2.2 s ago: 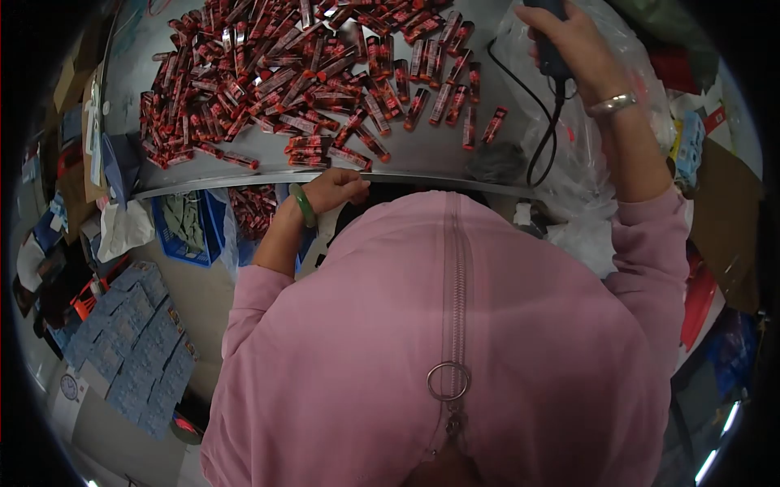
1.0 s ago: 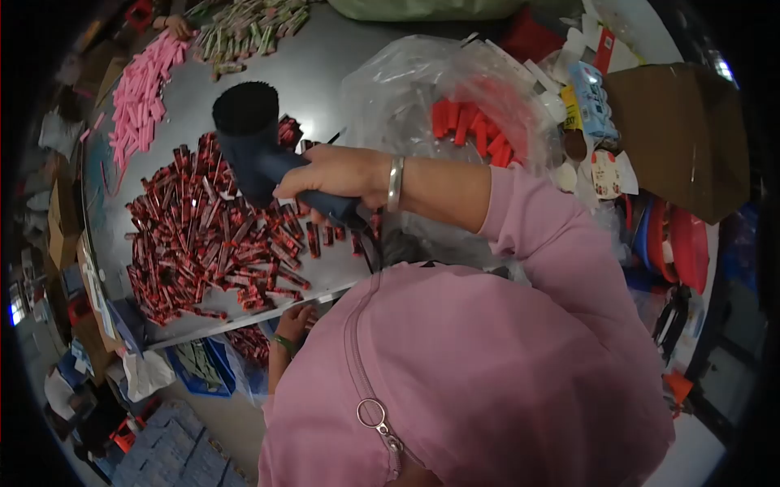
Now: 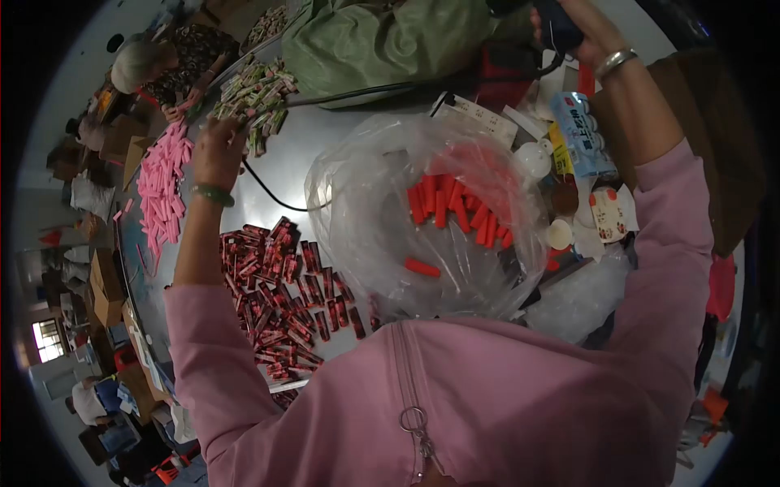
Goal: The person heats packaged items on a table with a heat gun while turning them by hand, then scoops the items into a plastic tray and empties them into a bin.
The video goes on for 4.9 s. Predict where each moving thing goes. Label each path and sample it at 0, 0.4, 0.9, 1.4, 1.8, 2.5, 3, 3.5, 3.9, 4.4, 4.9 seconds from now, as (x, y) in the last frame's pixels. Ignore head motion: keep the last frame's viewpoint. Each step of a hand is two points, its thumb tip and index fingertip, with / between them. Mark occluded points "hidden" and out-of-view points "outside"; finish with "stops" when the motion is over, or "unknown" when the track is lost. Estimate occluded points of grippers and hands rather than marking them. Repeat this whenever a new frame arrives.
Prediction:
dark blue heat gun: (548, 18) (547, 33) (518, 38) (506, 55) (504, 67) hidden hidden hidden hidden hidden hidden
plain red tube: (422, 267) (422, 267) (422, 267) (422, 267) (422, 267) (422, 267) (422, 267) (416, 264) (423, 237) hidden hidden
left hand: (244, 125)/(241, 122) outside (336, 67)/(338, 47) (290, 191)/(274, 168) (268, 273)/(256, 256) (325, 223)/(316, 199) (327, 257)/(328, 253) (336, 342)/(336, 350) (302, 361)/(303, 361) (225, 382)/(229, 381) (225, 408)/(227, 409)
right hand: outside/(530, 13) (537, 28)/(543, 40) (511, 36)/(516, 45) (490, 47)/(499, 55) (493, 42)/(504, 47) (459, 290)/(458, 278) (529, 239)/(527, 228) (423, 270)/(422, 254) (423, 247)/(429, 235) (340, 284)/(341, 262) (298, 331)/(296, 322)

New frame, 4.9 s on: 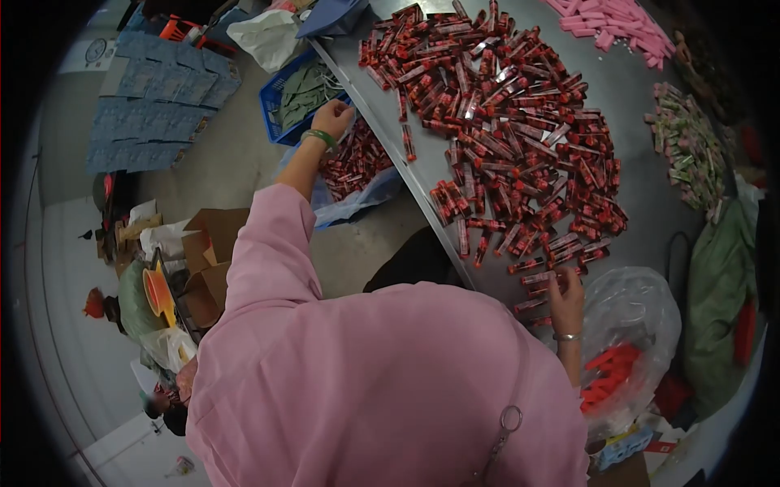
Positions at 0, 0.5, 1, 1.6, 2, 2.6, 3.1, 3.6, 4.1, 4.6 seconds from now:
blue plastic scoop tray: (331, 16) (335, 11) outside (553, 43) (685, 181) (626, 143) (567, 111) (571, 114) (517, 106) (324, 173)
bunch of red-and-black wrapped tubes: (530, 122) (530, 122) (530, 122) (530, 122) (530, 122) (525, 127) (540, 109) (562, 111) (533, 117) (323, 180)
left hand: (353, 109)/(348, 109) (348, 23)/(337, 12) (378, 0)/(367, 1) (509, 76)/(525, 47) (406, 109)/(389, 82) (459, 113)/(432, 93) (526, 113)/(503, 81) (538, 101)/(536, 71) (332, 170)/(325, 163) (311, 244)/(305, 236)
right hand: (552, 277)/(558, 270) (518, 212)/(522, 209) (434, 57)/(458, 43) (588, 59)/(586, 67) (711, 206)/(713, 220) (657, 167)/(657, 166) (577, 129)/(579, 127) (585, 153)/(585, 146) (579, 156)/(580, 149) (352, 177)/(354, 168)

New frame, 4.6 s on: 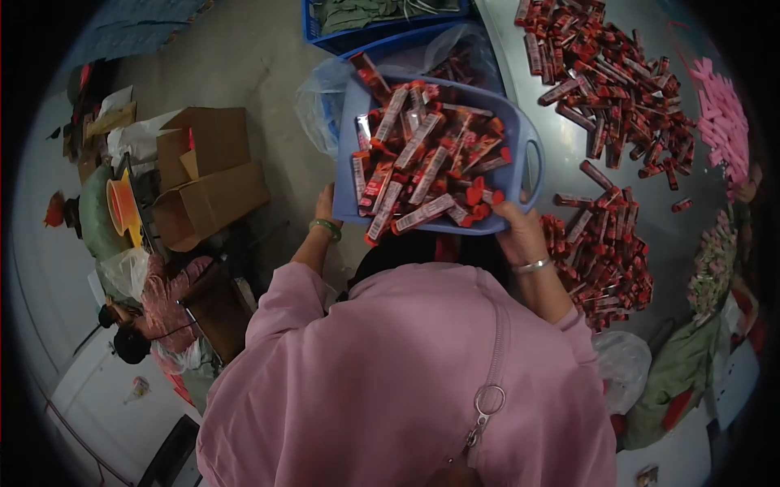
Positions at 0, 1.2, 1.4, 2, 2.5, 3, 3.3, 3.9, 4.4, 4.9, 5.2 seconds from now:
blue plastic scoop tray: (433, 152) (444, 75) (547, 64) (693, 262) (694, 175) (672, 132) (668, 137) (663, 145) (574, 98) (392, 155) (429, 132)
bunch of red-and-black wrapped tubes: (423, 156) (409, 101) (409, 101) hidden hidden hidden hidden hidden hidden hidden hidden
bunch of red-and-black wrapped tubes: (603, 79) (603, 79) (603, 79) (603, 79) (627, 86) (667, 109) (683, 130) (676, 139) (582, 91) (330, 148) (385, 106)
left hand: (344, 197)/(337, 184) (326, 167)/(323, 159) (360, 112)/(359, 100) (520, 36)/(507, 6) (575, 41)/(557, 9) (649, 108)/(635, 78) (669, 135)/(663, 102) (488, 70)/(476, 55) (364, 174)/(355, 169) (314, 202)/(306, 198) (309, 204)/(302, 200)
right hand: (496, 201)/(492, 180) (444, 113)/(446, 80) (565, 161)/(589, 119) (703, 294)/(699, 296) (703, 204)/(703, 203) (677, 158)/(674, 153) (675, 170)/(673, 165) (679, 203)/(678, 200) (635, 180)/(636, 170) (448, 185)/(445, 166) (455, 149)/(457, 145)

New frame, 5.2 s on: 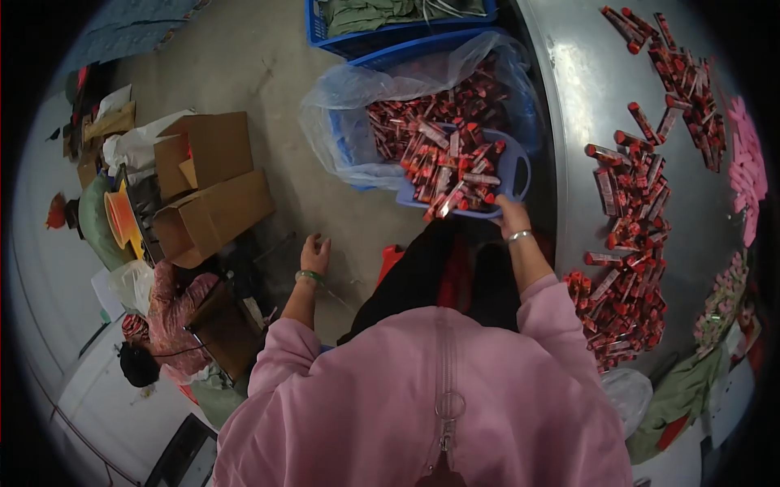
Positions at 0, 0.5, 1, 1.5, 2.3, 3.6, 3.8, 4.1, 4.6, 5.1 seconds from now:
blue plastic scoop tray: (466, 170) (511, 123) (555, 123) hidden hidden (702, 158) (692, 150) (689, 155) (696, 181) (593, 137)
bunch of red-and-black wrapped tubes: (451, 168) (464, 101) (464, 101) (464, 101) hidden hidden hidden hidden hidden hidden
bunch of red-and-black wrapped tubes: (685, 88) (685, 88) (685, 88) (685, 88) (672, 68) (687, 135) (685, 140) (693, 149) (692, 171) (584, 130)
left hand: (328, 240)/(319, 234) (347, 200)/(341, 193) (364, 127)/(361, 118) (534, 36)/(534, 11) (652, 65)/(639, 15) (655, 146)/(661, 90) (676, 161)/(675, 107) (694, 183)/(693, 136) (569, 72)/(556, 52) (349, 164)/(342, 162)
right hand: (494, 194)/(494, 187) (506, 135)/(528, 124) (600, 223)/(620, 167) unknown

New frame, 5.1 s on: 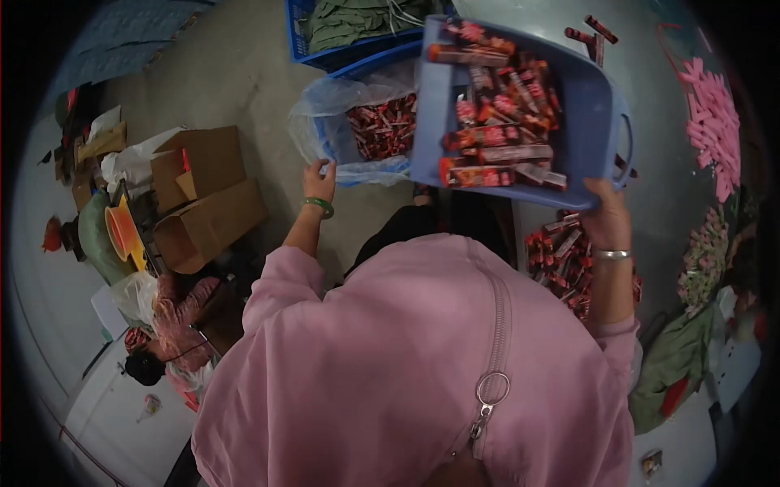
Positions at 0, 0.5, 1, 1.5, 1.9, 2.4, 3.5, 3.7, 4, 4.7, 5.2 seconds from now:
blue plastic scoop tray: (518, 116) (408, 163) (442, 110) (633, 280) (663, 356) (657, 322) (637, 257) (641, 262) (650, 264) (415, 176) (415, 150)
bunch of red-and-black wrapped tubes: (500, 112) (391, 166) (388, 134) (388, 134) hidden hidden hidden hidden hidden hidden hidden
bunch of red-and-black wrapped tubes: (598, 222) (598, 222) (598, 222) (598, 222) (598, 222) (598, 222) (627, 242) (635, 248) (649, 252) (394, 169) (406, 150)
left hand: (333, 162)/(327, 160) (304, 230)/(299, 230) (309, 220)/(308, 222) (403, 121)/(402, 113) (512, 205)/(538, 171) (552, 227)/(576, 182) (617, 278)/(642, 244) (624, 282)/(651, 251) (631, 290)/(661, 261) (395, 231)/(368, 173) (394, 169)/(382, 143)
right hand: (590, 178)/(585, 164) (445, 173)/(446, 169) (434, 128)/(450, 121) (621, 342)/(639, 327) (662, 377)/(662, 380) (659, 350)/(657, 351) (634, 293)/(634, 289) (632, 300)/(632, 296) (636, 316)/(637, 315) (464, 227)/(463, 209) (427, 157)/(433, 158)

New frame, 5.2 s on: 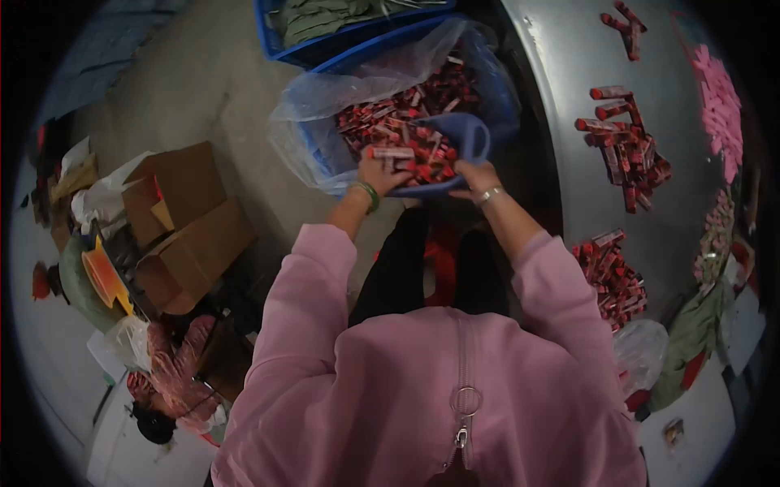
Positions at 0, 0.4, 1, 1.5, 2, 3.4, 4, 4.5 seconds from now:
blue plastic scoop tray: (436, 153) (461, 81) (692, 316) (636, 389) (620, 394) (646, 332) (654, 339) (645, 327)
bunch of red-and-black wrapped tubes: (414, 152) (406, 125) stops
bunch of red-and-black wrapped tubes: (609, 280) (609, 280) (609, 280) (615, 295) (600, 279) (599, 259) (602, 261) (611, 266)
left hand: (410, 176)/(392, 147) (365, 140)/(351, 128) (517, 140)/(516, 113) (606, 330)/(616, 332) (594, 326)/(601, 335) (564, 291)/(610, 261) (574, 288)/(619, 256) (585, 286)/(627, 250)
right hand: (453, 162)/(455, 161) (452, 119)/(471, 93) (675, 357)/(692, 346) (620, 413)/(626, 413) (611, 418)/(612, 416) (645, 365)/(646, 357) (652, 367)/(650, 364) (642, 360)/(643, 352)

